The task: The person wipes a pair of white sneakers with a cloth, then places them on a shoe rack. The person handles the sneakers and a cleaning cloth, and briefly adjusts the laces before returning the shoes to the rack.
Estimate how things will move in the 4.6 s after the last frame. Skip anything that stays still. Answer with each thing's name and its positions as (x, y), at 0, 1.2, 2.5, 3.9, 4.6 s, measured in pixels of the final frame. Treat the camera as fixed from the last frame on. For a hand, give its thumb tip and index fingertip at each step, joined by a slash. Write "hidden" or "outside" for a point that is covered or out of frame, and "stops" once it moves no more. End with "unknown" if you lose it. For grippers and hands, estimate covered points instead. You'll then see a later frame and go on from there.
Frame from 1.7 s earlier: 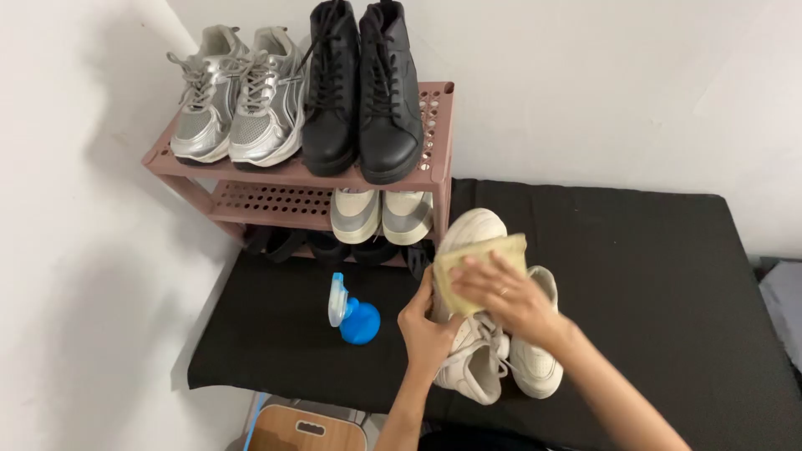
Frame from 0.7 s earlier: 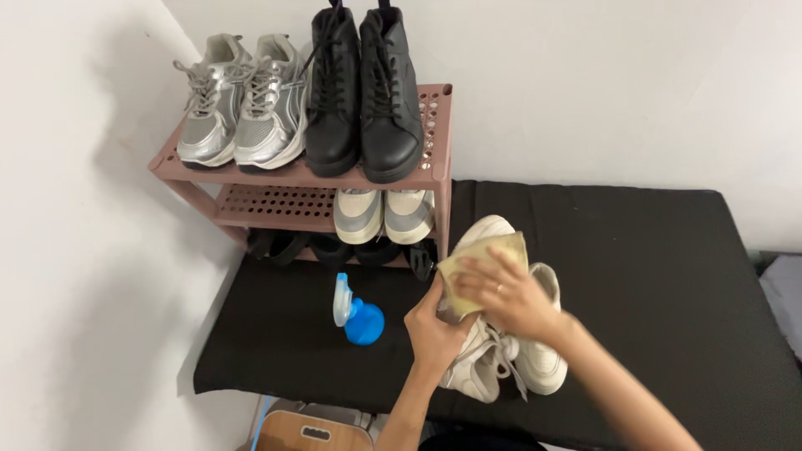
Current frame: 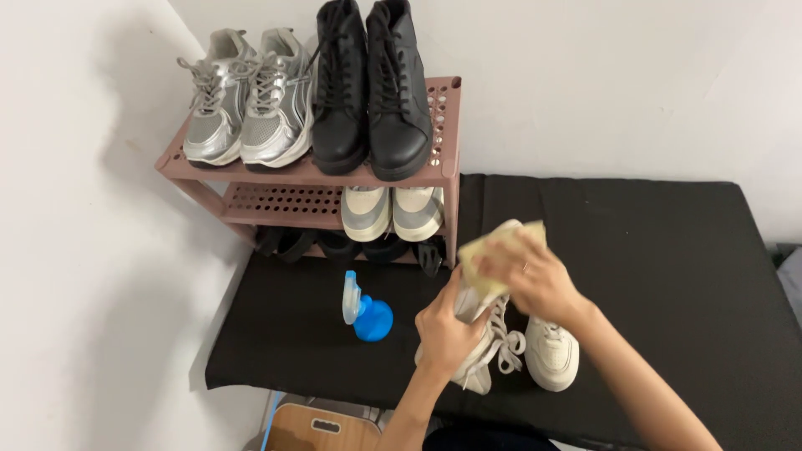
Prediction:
white sneaker: (477, 308) (484, 304) (443, 273) (487, 298) (454, 263)
yellow cleaning cloth: (499, 256) (500, 200) (496, 291) (503, 215) (483, 280)
left hand: (491, 306)/(461, 264) (474, 289)/(452, 258) (414, 267)/(418, 243) (472, 267)/(463, 233) (410, 254)/(422, 223)
right hand: (510, 275)/(487, 261) (496, 226)/(486, 202) (501, 309)/(495, 286) (510, 247)/(500, 221) (484, 309)/(459, 290)

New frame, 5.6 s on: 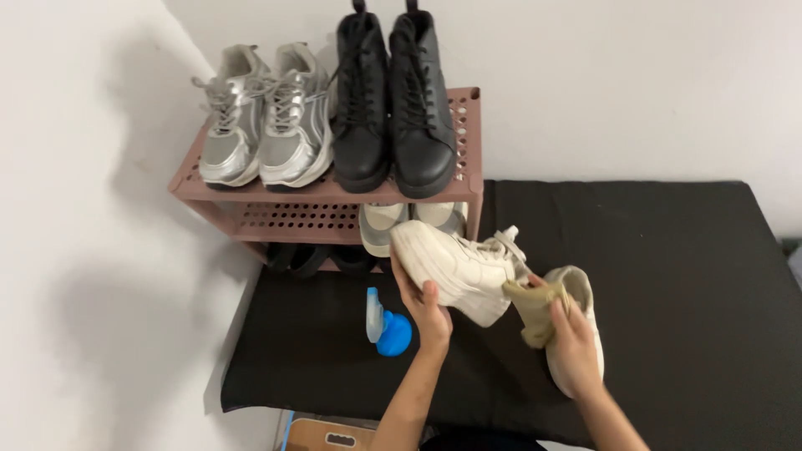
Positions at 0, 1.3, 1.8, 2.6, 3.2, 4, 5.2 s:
white sneaker: (456, 269) (485, 298) (522, 300) (535, 267) (535, 284) (528, 272) (521, 294)
yellow cleaning cloth: (536, 311) (593, 217) (606, 251) (584, 205) (567, 246) (537, 253) (557, 206)
left hand: (429, 282)/(395, 245) (469, 331)/(455, 280) (510, 350)/(473, 279) (507, 320)/(477, 276) (525, 312)/(491, 273) (519, 307)/(477, 267) (500, 299)/(492, 272)
right hand: (556, 304)/(537, 286) (614, 216)/(601, 210) (623, 246)/(609, 237) (601, 224)/(595, 204) (559, 270)/(546, 252) (548, 270)/(525, 252) (561, 234)/(551, 219)

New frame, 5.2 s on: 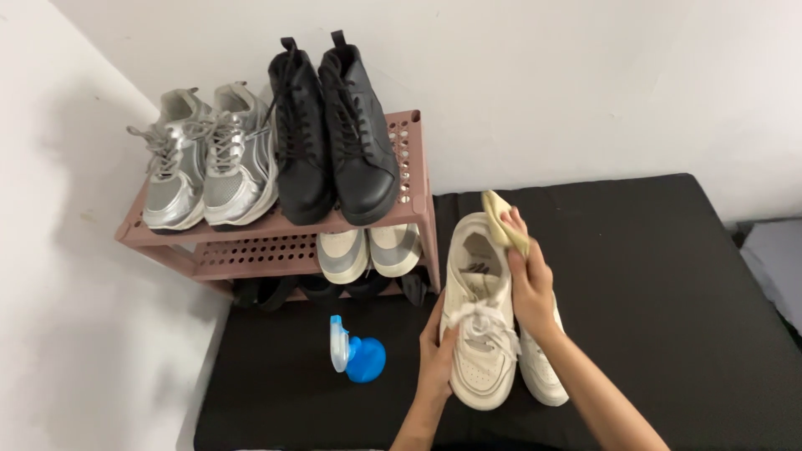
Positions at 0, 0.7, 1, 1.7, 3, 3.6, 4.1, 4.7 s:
white sneaker: (480, 311) (474, 311) (467, 324) (459, 307) (460, 306) (472, 294) (468, 304) (472, 295)
yellow cleaning cloth: (504, 222) (506, 253) (497, 214) (504, 262) (495, 258) (514, 258) (490, 284) (507, 320)
left hand: (459, 318)/(452, 290) (447, 312)/(463, 298) (444, 321)/(455, 321) (437, 311)/(444, 299) (435, 299)/(463, 294) (450, 300)/(442, 278) (441, 305)/(450, 288) (453, 300)/(440, 283)
right hand: (510, 249)/(501, 234) (501, 277)/(509, 241) (504, 227)/(502, 205) (499, 284)/(503, 257) (523, 272)/(503, 253) (514, 279)/(507, 268) (505, 310)/(498, 286) (516, 352)/(491, 342)

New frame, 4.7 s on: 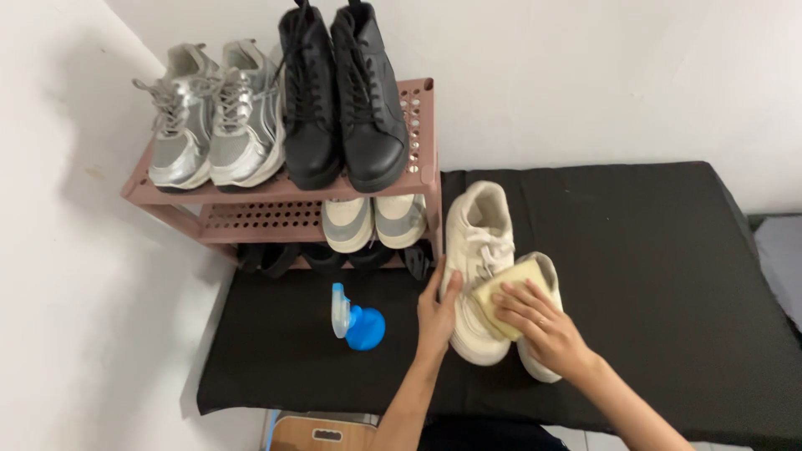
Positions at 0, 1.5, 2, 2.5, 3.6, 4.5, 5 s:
white sneaker: (477, 271) (504, 300) (496, 277) (492, 278) (493, 289) (484, 264) (474, 275)
yellow cleaning cloth: (511, 296) (541, 240) (507, 193) (500, 191) (482, 246) (499, 287) (499, 260)
left hand: (458, 274)/(446, 257) (513, 345)/(486, 276) (502, 340)/(478, 282) (493, 342)/(474, 282) (510, 315)/(469, 258) (487, 286)/(445, 252) (485, 300)/(444, 259)
right hand: (518, 328)/(494, 316) (531, 264)/(517, 239) (520, 207)/(517, 211) (512, 197)/(509, 193) (493, 254)/(487, 243) (504, 310)/(485, 297) (498, 295)/(494, 293)

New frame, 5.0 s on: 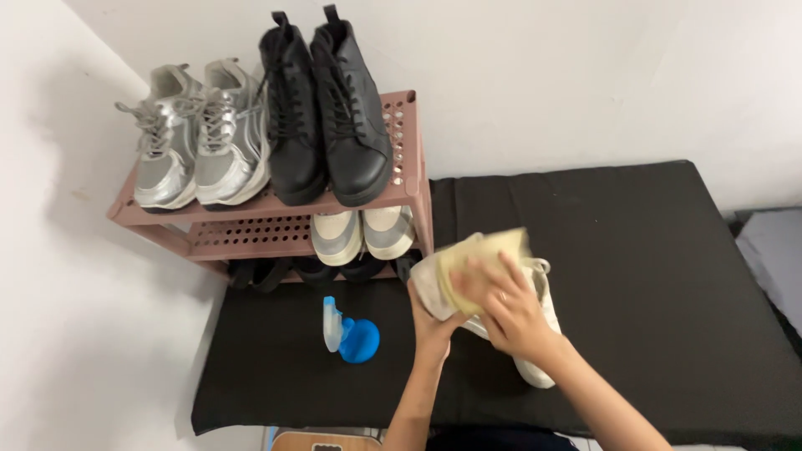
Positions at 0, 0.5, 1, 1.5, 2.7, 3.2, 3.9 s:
white sneaker: (461, 283) (466, 284) (487, 288) (468, 285) (463, 301) (481, 318) (481, 319)
yellow cleaning cloth: (484, 268) (489, 315) (489, 345) (535, 374) (463, 294) (481, 222) (488, 224)
left hand: (473, 308)/(432, 268) (479, 314)/(419, 274) (442, 282)/(484, 299) (449, 315)/(458, 279) (472, 345)/(446, 285) (491, 358)/(460, 289) (483, 354)/(462, 289)
right hand: (484, 303)/(480, 301) (501, 292)/(482, 289) (499, 341)/(497, 332) (551, 369)/(533, 364) (470, 324)/(449, 318) (489, 238)/(477, 221) (490, 248)/(481, 227)

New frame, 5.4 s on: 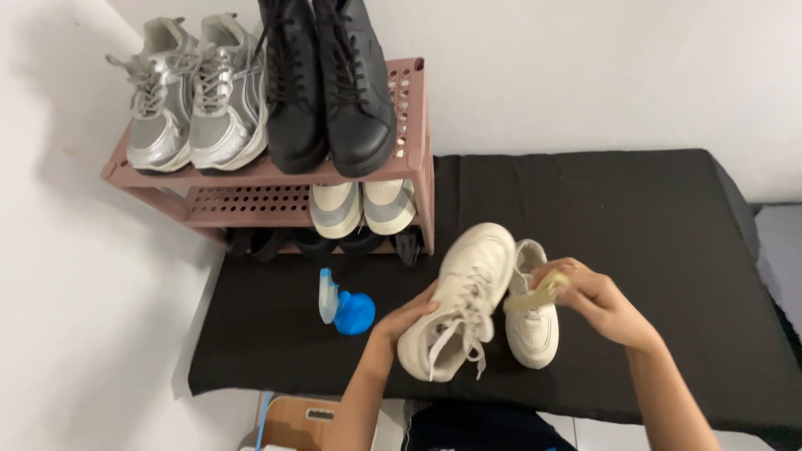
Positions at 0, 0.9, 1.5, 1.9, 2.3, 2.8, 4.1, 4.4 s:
white sneaker: (459, 303) (474, 294) (470, 301) stops
yellow cleaning cloth: (535, 294) (501, 318) (477, 283) (474, 277) (502, 277) (422, 281) (418, 267) (461, 260)
blue spray bottle: (347, 307) (347, 307) (347, 307) (347, 307) (347, 307) (339, 307) (334, 302) (350, 291)
left hand: (438, 306)/(453, 272) (378, 248)/(439, 257) (462, 285)/(453, 263) (461, 281)/(457, 265) (386, 345)/(384, 355) (362, 298)/(341, 267) (363, 287)/(357, 285) (373, 290)/(349, 268)
right hand: (556, 287)/(543, 296) (499, 283)/(495, 285) (492, 262)/(487, 268) (490, 256)/(484, 261) (521, 263)/(512, 262) (435, 261)/(428, 266) (431, 252)/(425, 249) (470, 250)/(466, 246)

